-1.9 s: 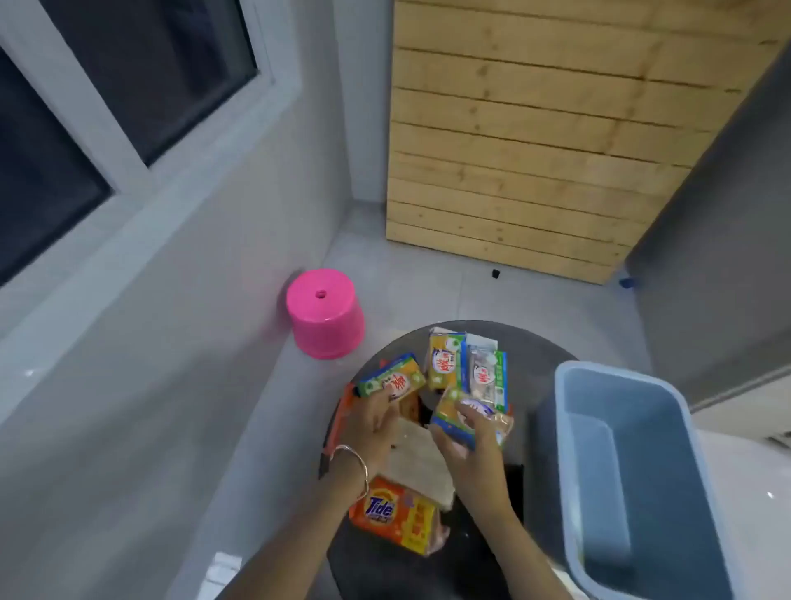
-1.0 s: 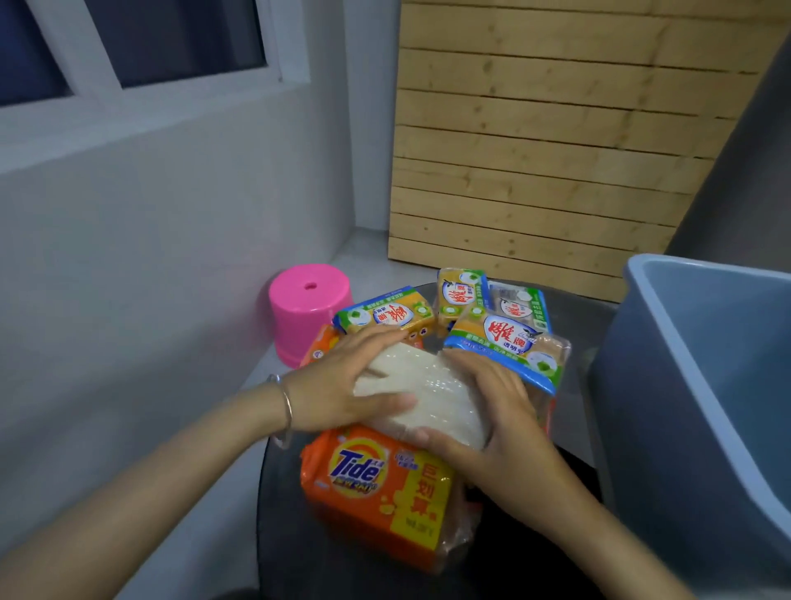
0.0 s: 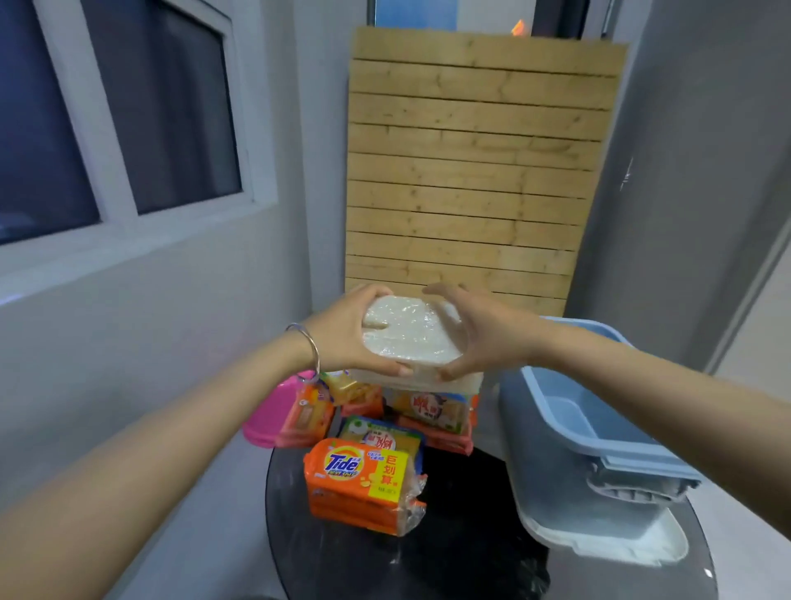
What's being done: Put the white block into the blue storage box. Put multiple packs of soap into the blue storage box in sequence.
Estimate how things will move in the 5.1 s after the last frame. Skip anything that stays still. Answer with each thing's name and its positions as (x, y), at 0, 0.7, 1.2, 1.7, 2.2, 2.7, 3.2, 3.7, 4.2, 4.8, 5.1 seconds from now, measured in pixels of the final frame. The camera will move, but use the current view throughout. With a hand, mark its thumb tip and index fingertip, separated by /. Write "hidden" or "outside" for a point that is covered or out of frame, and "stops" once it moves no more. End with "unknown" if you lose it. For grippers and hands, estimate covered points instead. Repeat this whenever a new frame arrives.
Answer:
white wrapped block: (414, 340) (622, 338) (574, 369) (563, 392) (580, 382) stops
thick yellow and blue soap pack: (433, 407) (433, 407) (433, 407) (433, 407) (433, 407) (433, 407) (431, 391) (424, 347) (508, 318) (599, 389) (561, 413)
left hand: (410, 374)/(401, 300) (603, 356)/(564, 298) (518, 341)/(521, 331) (518, 339)/(515, 328) (518, 336)/(521, 341) (424, 357)/(421, 349) (390, 389)/(384, 380) (415, 332)/(409, 354) (493, 286)/(489, 295) (540, 348)/(536, 361) (538, 361)/(539, 371)
right hand: (435, 376)/(421, 285) (599, 375)/(589, 312) (572, 395)/(560, 348) (564, 427)/(544, 374) (567, 394)/(549, 342) (483, 361)/(474, 328) (420, 397)/(426, 351) (410, 358)/(419, 304) (505, 313)/(492, 287) (588, 362)/(575, 385) (547, 389)/(547, 412)

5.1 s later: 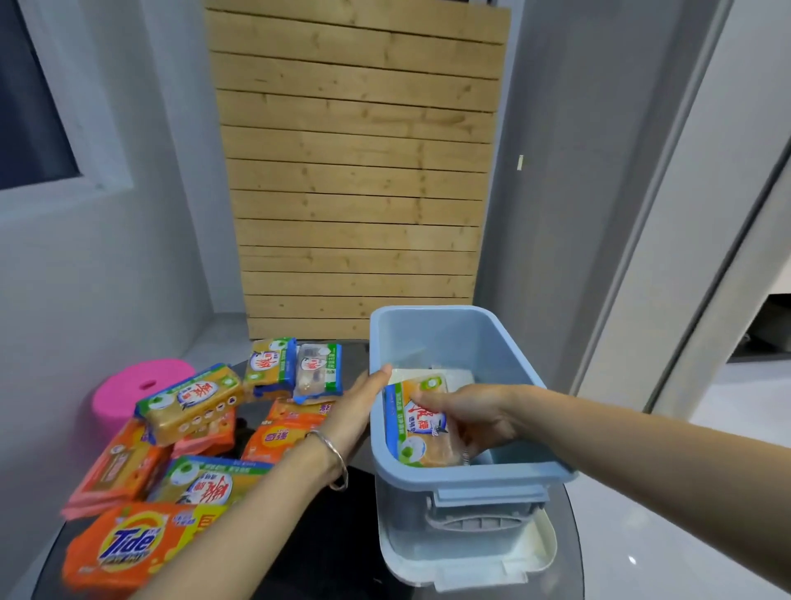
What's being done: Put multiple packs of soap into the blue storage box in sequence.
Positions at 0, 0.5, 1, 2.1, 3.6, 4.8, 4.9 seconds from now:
thick yellow and blue soap pack: (421, 422) (421, 435) stops
orange Tide soap pack: (138, 544) (138, 544) (138, 544) (138, 544) (457, 342) (478, 427) (478, 428)
left hand: (393, 365)/(402, 373) (390, 366)/(403, 370) (388, 367)/(401, 369) (242, 447)/(250, 422) (389, 345)/(376, 336) (392, 379)/(396, 379) (394, 378)/(396, 379)
right hand: (409, 395)/(410, 421) (419, 415)/(419, 440) (415, 439)/(424, 451) (282, 395)/(292, 395) (437, 316)/(433, 319) (448, 411)/(465, 396) (441, 410)/(461, 395)

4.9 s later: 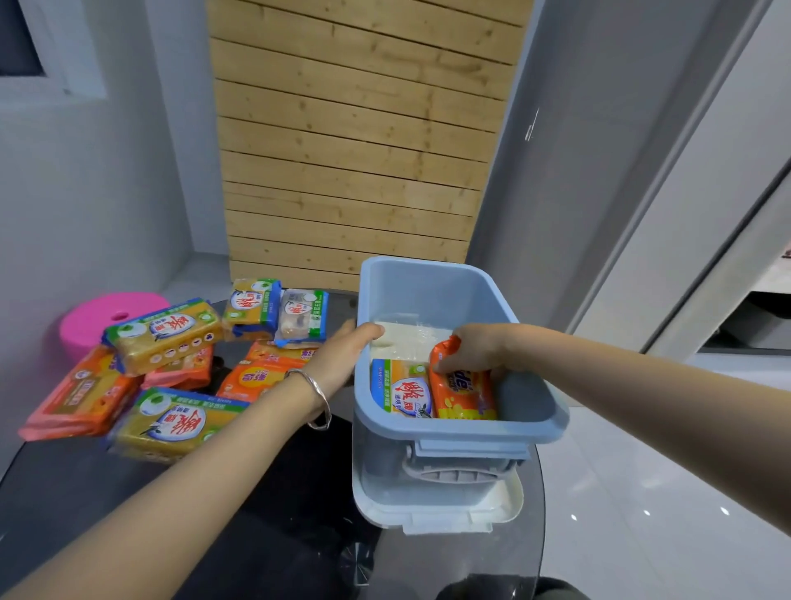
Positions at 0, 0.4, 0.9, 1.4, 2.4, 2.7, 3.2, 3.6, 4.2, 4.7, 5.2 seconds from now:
yellow and blue soap pack: (178, 423) (178, 423) (178, 423) (162, 439) (219, 300) (215, 315) (281, 241) (410, 306) (398, 329) (399, 331) (399, 336)
yellow and blue soap pack: (163, 334) (163, 334) (163, 334) (163, 334) (178, 328) (176, 323) (182, 283) (264, 256) (312, 278) (314, 283) (388, 270)
left hand: (383, 328)/(384, 331) (382, 327)/(384, 329) (299, 320)/(304, 318) (184, 467)/(198, 389) (178, 318)/(150, 312) (197, 343)/(161, 319) (207, 276)/(186, 279) (285, 235)/(270, 258) (329, 256)/(310, 270) (332, 259)/(312, 273) (376, 242)/(374, 265)
right hand: (426, 365)/(448, 354) (434, 358)/(443, 360) (388, 306)/(381, 282) (196, 421)/(208, 378) (236, 287)/(244, 304) (232, 302)/(243, 314) (302, 228)/(300, 250) (412, 296)/(417, 309) (385, 330)/(385, 339) (387, 331)/(388, 334) (402, 237)/(403, 233)

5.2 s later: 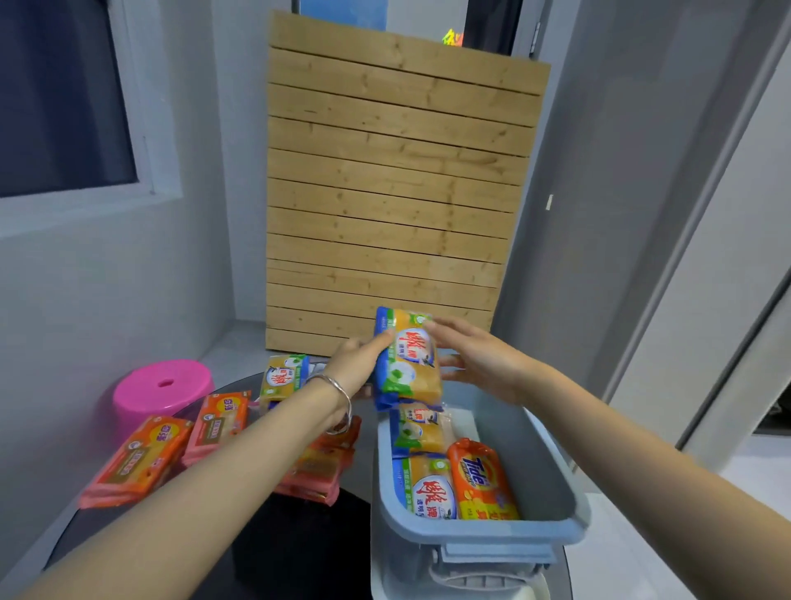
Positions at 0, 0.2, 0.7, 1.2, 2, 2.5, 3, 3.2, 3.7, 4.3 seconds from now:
yellow and blue soap pack: (408, 356) (452, 367) (461, 389) (468, 423) (461, 411) stops
yellow and blue soap pack: (283, 377) (283, 377) (283, 377) (283, 377) (283, 377) (282, 380) (286, 378) (282, 351) (265, 399) (274, 395)
pale soap pack with green and blue edge: (327, 390) (327, 390) (327, 390) (327, 390) (327, 390) (327, 390) (318, 386) (311, 372) (352, 418) (334, 408)
left hand: (397, 332)/(395, 351) (426, 342)/(419, 340) (412, 386)/(409, 350) (392, 376)/(402, 345) (305, 373)/(308, 356) (274, 383)/(285, 394) (285, 381)/(277, 374) (279, 362)/(274, 356) (263, 407)/(264, 404) (272, 403)/(269, 394)
right hand: (419, 329)/(421, 321) (435, 401)/(440, 315) (438, 384)/(454, 344) (430, 407)/(450, 387) (387, 363)/(392, 338) (318, 365)/(342, 379) (315, 371)/(316, 380) (320, 342)/(309, 338) (321, 382)/(335, 395) (311, 397)/(342, 405)

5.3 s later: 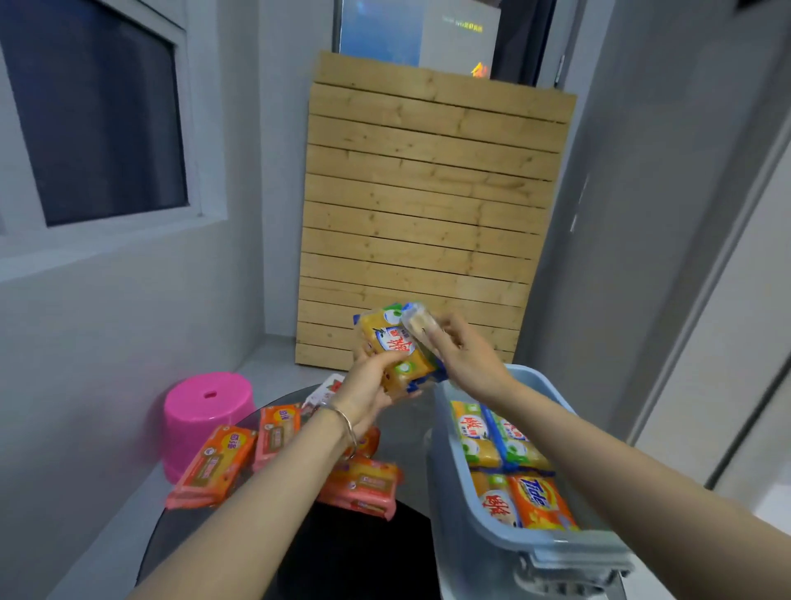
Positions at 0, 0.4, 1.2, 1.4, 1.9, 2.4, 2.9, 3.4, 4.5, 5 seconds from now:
yellow and blue soap pack: (395, 349) (444, 365) (439, 370) (464, 366) (544, 415) (559, 484) (553, 493) hidden (552, 494) (552, 494)
pale soap pack with green and blue edge: (423, 330) (493, 371) (499, 489) stops
orange soap pack: (361, 485) (361, 485) (361, 485) (361, 485) (361, 485) (361, 485) (361, 485) (361, 485) (325, 506) (467, 365)
orange soap pack: (213, 465) (213, 465) (213, 465) (213, 465) (213, 465) (213, 465) (213, 465) (213, 465) (219, 477) (350, 377)
left hand: (409, 353)/(400, 342) (471, 349)/(453, 348) (442, 356)/(438, 361) (454, 346)/(462, 354) (545, 389)/(528, 396) (493, 422)/(493, 407) (491, 412)/(496, 404) (338, 425)/(336, 403) (241, 474)/(218, 482) (353, 365)/(348, 376)
right hand: (424, 322)/(423, 326) (477, 360)/(484, 323) (491, 469)/(483, 458) (500, 418)/(500, 420) (542, 372)/(524, 376) (538, 449)/(531, 444) (526, 466)/(513, 448) (368, 425)/(370, 403) (302, 512)/(331, 475) (464, 358)/(461, 361)

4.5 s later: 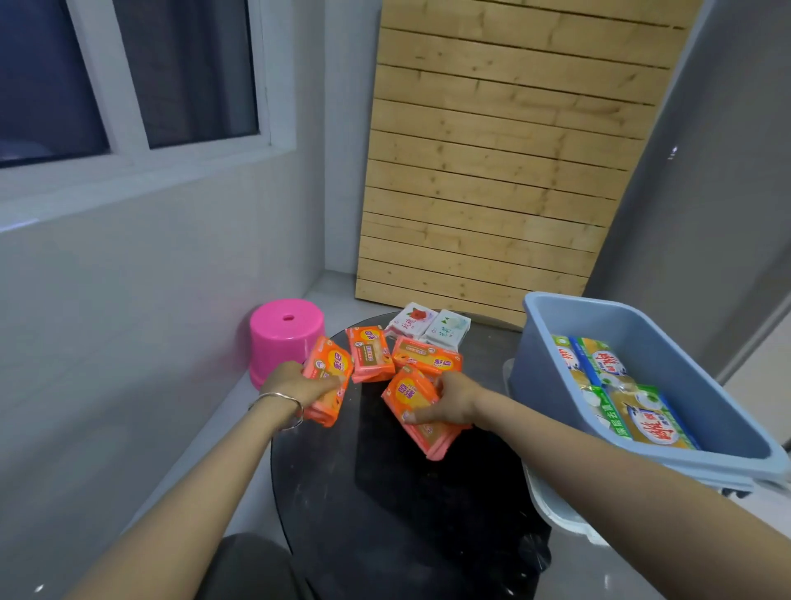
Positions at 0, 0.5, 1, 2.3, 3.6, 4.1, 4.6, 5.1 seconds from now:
orange soap pack: (421, 412) (596, 287) (586, 347) (571, 352) stops
orange soap pack: (325, 380) (449, 299) (511, 307) (624, 339) (613, 353) stops
orange soap pack: (370, 353) (370, 353) (370, 353) (370, 353) (370, 353) (369, 354) (362, 359) (475, 288)
orange soap pack: (426, 358) (426, 358) (426, 358) (426, 358) (423, 359) (418, 367) (417, 359) (572, 267)
left hand: (344, 378)/(324, 383) (456, 286)/(445, 298) (516, 293)/(512, 307) (568, 337)/(550, 303) (375, 352)/(331, 351) (386, 372)/(346, 357) (377, 361)/(368, 358) (491, 286)/(476, 287)
right hand: (401, 414)/(420, 389) (574, 284)/(566, 289) (568, 344)/(565, 356) (615, 368)/(598, 300) (413, 356)/(433, 345) (408, 389)/(442, 359) (413, 364)/(432, 354) (598, 221)/(593, 230)

